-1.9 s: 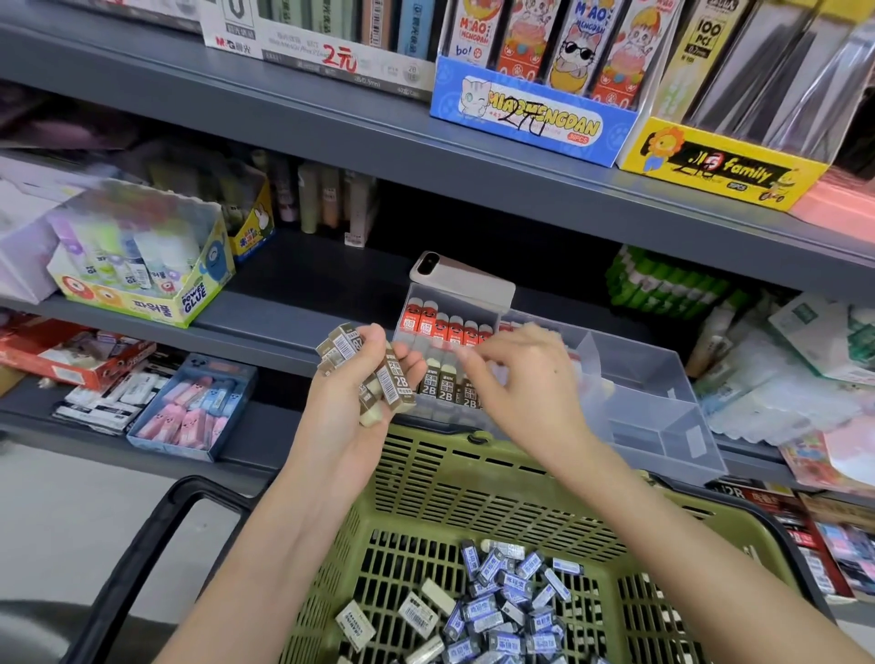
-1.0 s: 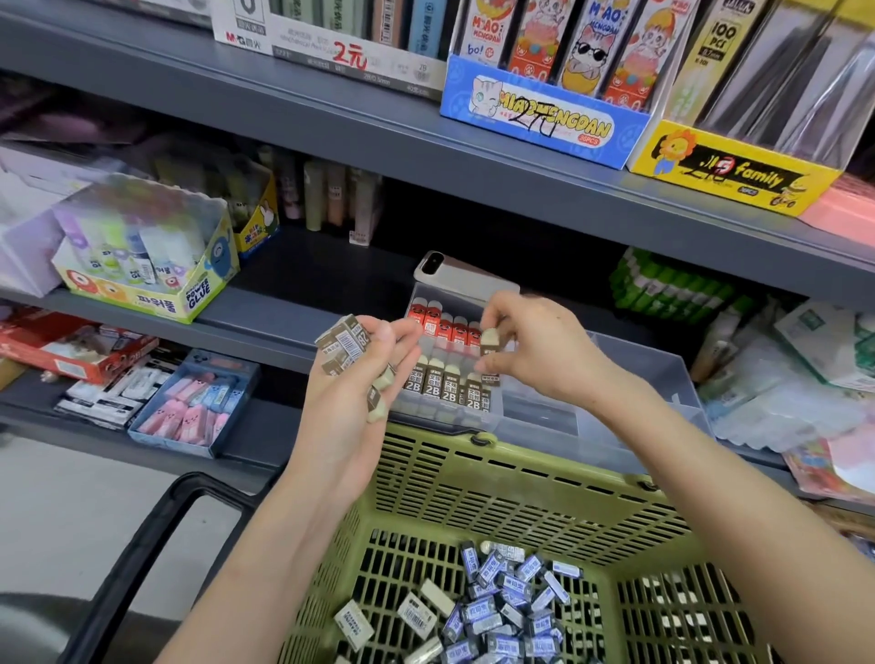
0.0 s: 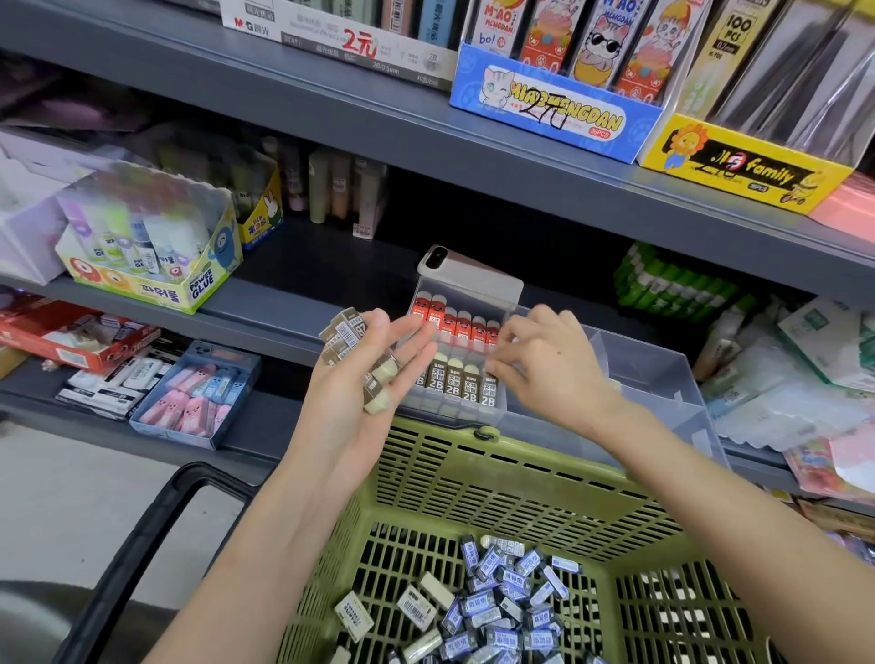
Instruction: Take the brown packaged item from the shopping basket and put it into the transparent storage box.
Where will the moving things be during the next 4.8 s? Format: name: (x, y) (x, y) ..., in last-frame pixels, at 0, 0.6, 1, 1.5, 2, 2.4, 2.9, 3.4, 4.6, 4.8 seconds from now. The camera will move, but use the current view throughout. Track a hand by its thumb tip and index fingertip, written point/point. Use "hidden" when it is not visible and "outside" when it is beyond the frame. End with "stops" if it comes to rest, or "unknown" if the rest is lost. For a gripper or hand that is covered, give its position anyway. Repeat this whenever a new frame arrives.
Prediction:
bunch of brown 2B erasers: (360, 355) (380, 364) (348, 359) (342, 358) (365, 364) (362, 368) (356, 359) (363, 361) (385, 357) (408, 360)
brown 2B eraser: hidden (405, 344) (441, 330) (404, 358) (413, 360) stops
brown 2B eraser: hidden hidden hidden hidden (392, 360) (454, 335) (423, 362) hidden hidden (441, 368)
brown 2B eraser: hidden hidden hidden hidden hidden hidden hidden hidden (420, 381) (480, 366)
left hand: (386, 317)/(400, 319) (394, 328)/(438, 312) (370, 321)/(387, 324) (342, 317)/(363, 326) (380, 318)/(405, 336) (349, 306)/(394, 311) (353, 312)/(385, 316) (383, 315)/(396, 328) (415, 349)/(410, 324) (418, 355)/(440, 334)
right hand: (480, 357)/(482, 359) (399, 371)/(404, 362) (433, 358)/(434, 355) (402, 364)/(415, 373) (406, 335)/(406, 329) (444, 363)/(449, 341) (428, 372)/(436, 363) (395, 347)/(404, 366) (423, 388)/(422, 387) (500, 334)/(481, 337)

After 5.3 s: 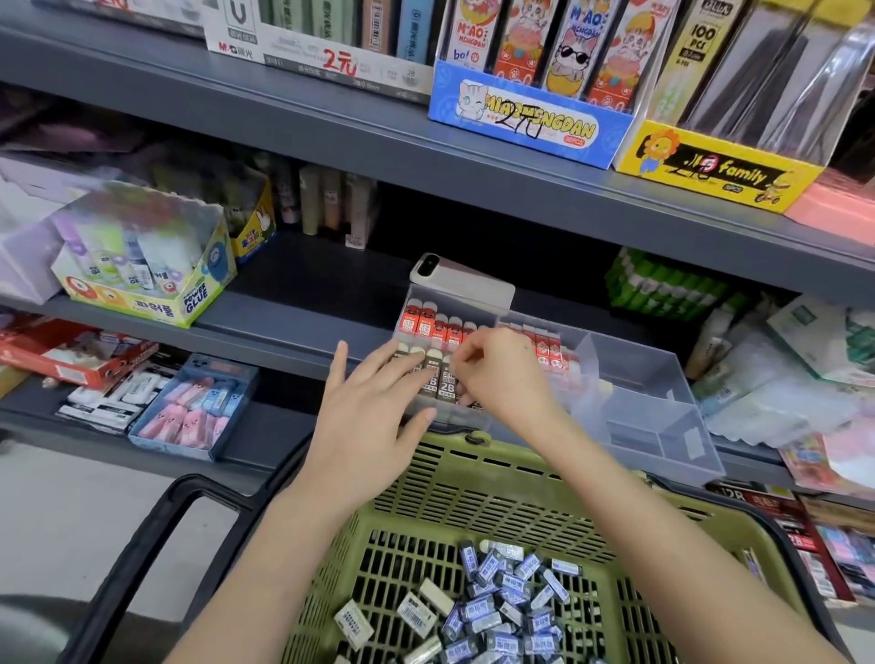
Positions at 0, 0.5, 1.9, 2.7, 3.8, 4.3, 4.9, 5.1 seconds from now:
second bunch of brown 2B erasers: hidden hidden (398, 566) (455, 564) (401, 503) (420, 532) (428, 553) (426, 553)
left hand: (431, 408)/(430, 369) (378, 502)/(388, 450) (401, 544)/(421, 525) (491, 548)/(483, 535) (441, 489)/(444, 455) (460, 497)/(455, 488) (465, 519)/(465, 512) (465, 520)/(464, 512)
right hand: (464, 358)/(452, 372) (431, 594)/(435, 586) outside (518, 570)/(507, 568) (470, 621)/(469, 545) outside outside outside

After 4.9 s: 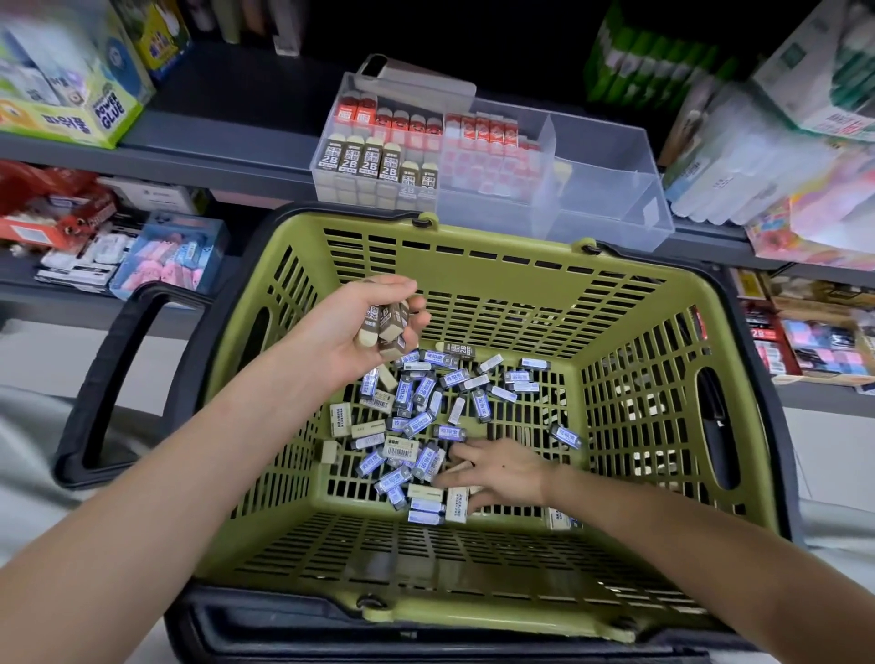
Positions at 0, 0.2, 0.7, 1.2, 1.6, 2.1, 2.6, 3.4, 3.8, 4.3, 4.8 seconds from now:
second bunch of brown 2B erasers: (384, 326) (383, 327) (409, 364) (473, 284) (472, 211) (479, 183) (507, 160) (480, 165) (480, 166) (478, 171) (475, 178)
beige eraser: hidden hidden (502, 354) (559, 247) (621, 132) (565, 155) (594, 118) hidden hidden hidden hidden
beige eraser: hidden hidden hidden (533, 215) (522, 144) (531, 115) (609, 70) (568, 166) (570, 149) (567, 139) (558, 164)
beige eraser: (457, 504) (459, 500) (463, 361) (491, 249) (484, 177) (495, 146) (520, 118) (497, 124) (495, 125) (494, 131) (490, 137)
left hand: (417, 295)/(416, 289) (418, 297)/(415, 290) (478, 313)/(468, 355) (524, 210)/(530, 226) (514, 130)/(520, 156) (531, 99)/(523, 130) (555, 68)/(564, 104) (530, 77)/(525, 111) (528, 76)/(526, 112) (526, 85)/(527, 118) (523, 88)/(518, 124)
right hand: (466, 501)/(432, 475) (465, 503)/(446, 479) (465, 383)/(466, 344) (532, 268)/(550, 194) (620, 138)/(635, 110) (583, 131)/(561, 139) (610, 86)/(616, 68) (571, 147)/(566, 156) (574, 135)/(574, 130) (564, 126)/(553, 115) (554, 145)/(549, 147)

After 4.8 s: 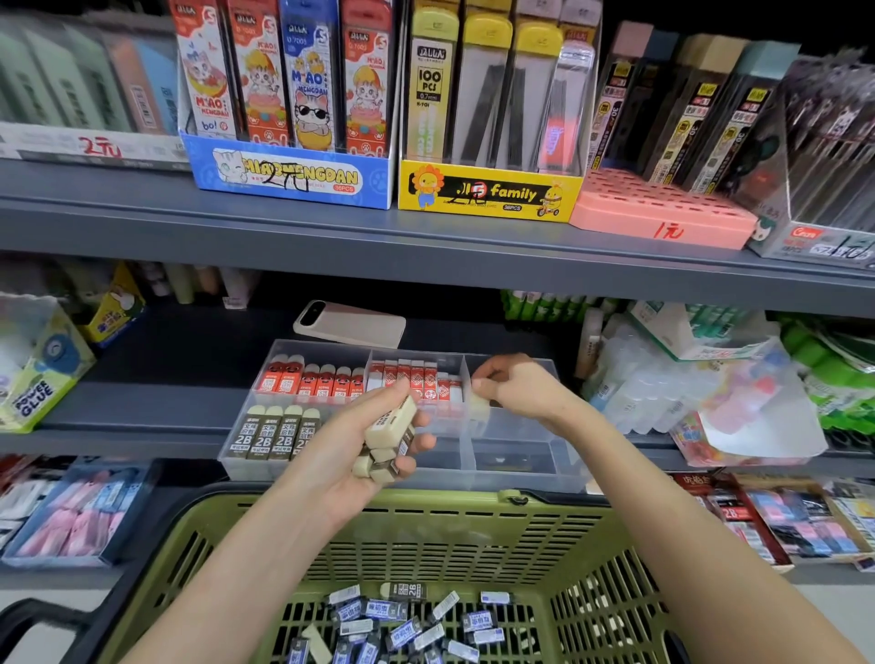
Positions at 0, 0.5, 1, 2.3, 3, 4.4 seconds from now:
second bunch of brown 2B erasers: (380, 463) (392, 456) (409, 437) (400, 417) (401, 420) (249, 431)
beige eraser: (391, 423) (404, 413) (513, 355) (485, 391) (479, 388) (476, 383)
left hand: (414, 386)/(422, 398) (416, 368)/(426, 388) (436, 397)/(443, 387) (429, 401)/(425, 374) (429, 405)/(426, 381) (259, 388)/(261, 365)
right hand: (473, 380)/(469, 381) (477, 348)/(473, 369) (505, 361)/(525, 342) (500, 376)/(491, 373) (486, 373)/(478, 371) (308, 391)/(313, 414)

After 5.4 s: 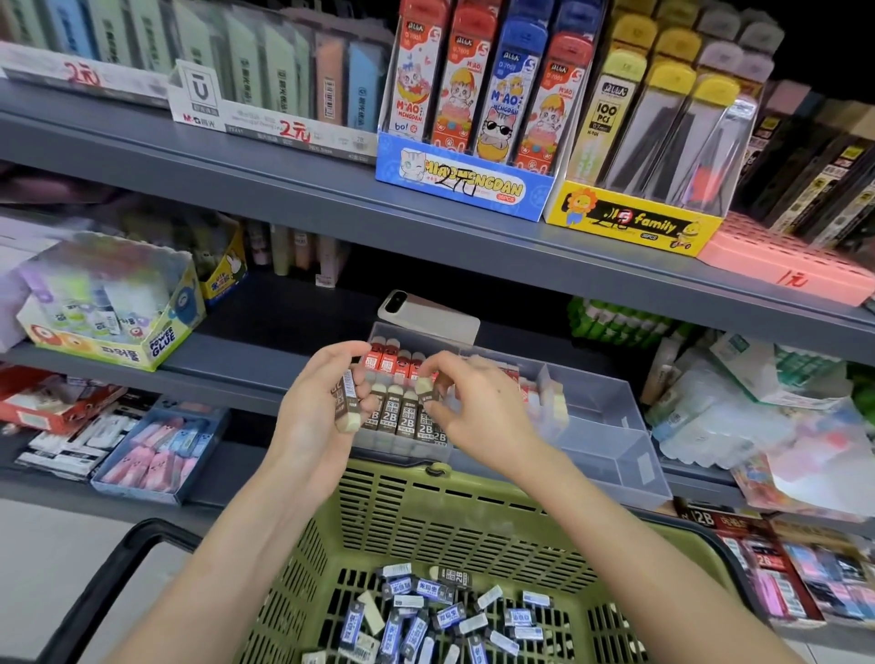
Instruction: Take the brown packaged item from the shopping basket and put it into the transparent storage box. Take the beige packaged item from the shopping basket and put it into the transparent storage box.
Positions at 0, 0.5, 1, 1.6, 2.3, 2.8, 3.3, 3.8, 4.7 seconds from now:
second bunch of brown 2B erasers: (347, 400) (352, 403) (351, 381) (357, 398) stops
left hand: (349, 353)/(374, 343) (352, 362)/(369, 340) (350, 348)/(359, 342) (352, 417)/(356, 379) (350, 502)/(361, 493) (377, 540)/(394, 527) (383, 560)/(397, 555) (356, 518)/(364, 517) (409, 552)/(402, 539)
right hand: (425, 396)/(418, 368) (439, 397)/(441, 383) (364, 406)/(364, 412) (370, 380)/(368, 376) (463, 606)/(461, 588) (430, 612)/(455, 585) (468, 660)/outside (372, 616)/(376, 587) (347, 632)/(368, 570)

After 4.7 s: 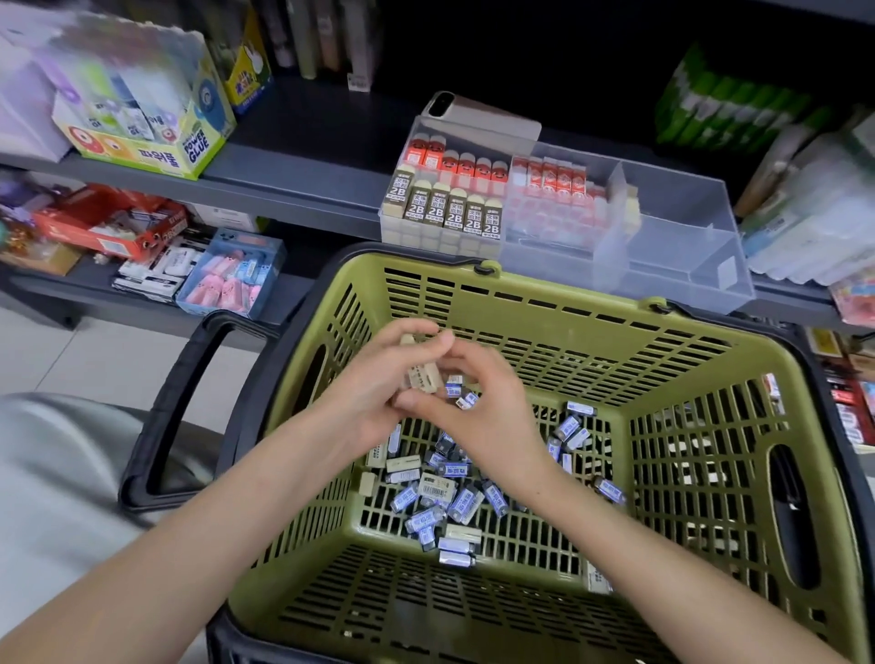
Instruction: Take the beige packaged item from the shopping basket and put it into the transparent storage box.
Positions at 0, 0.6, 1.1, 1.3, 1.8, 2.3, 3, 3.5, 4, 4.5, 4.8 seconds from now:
beige eraser: hidden (424, 448) (405, 447) (443, 398) (656, 271) (676, 211) stops
beige eraser: (436, 487) (419, 475) (406, 466) (422, 421) (582, 300) (626, 199) (642, 183) (656, 213) (664, 208) (673, 201) (673, 201)
beige eraser: (422, 375) (367, 343) (386, 353) (389, 372) (534, 333) (579, 236) (593, 228) (602, 212) (593, 216) (688, 182) (661, 204)
beige eraser held with a brown eraser: hidden (379, 333) (395, 357) (394, 376) (538, 338) (588, 239) (608, 229) (582, 222) (564, 233) (575, 214) (572, 206)
left hand: (458, 336)/(452, 331) (408, 303)/(400, 292) (426, 323)/(418, 314) (434, 329)/(422, 336) (596, 285)/(591, 297) (637, 182)/(631, 187) (657, 164)/(642, 171) (643, 168)/(636, 176) (593, 191)/(608, 174) (623, 170)/(609, 164) (605, 159)/(610, 155)
right hand: (401, 391)/(418, 346) (412, 455)/(423, 440) (404, 450)/(403, 433) (425, 401)/(417, 397) (616, 275)/(633, 270) (671, 206)/(681, 192) (653, 184)/(643, 217) (665, 198)/(654, 194) (611, 202)/(628, 223) (702, 175)/(695, 153) (664, 197)/(657, 189)

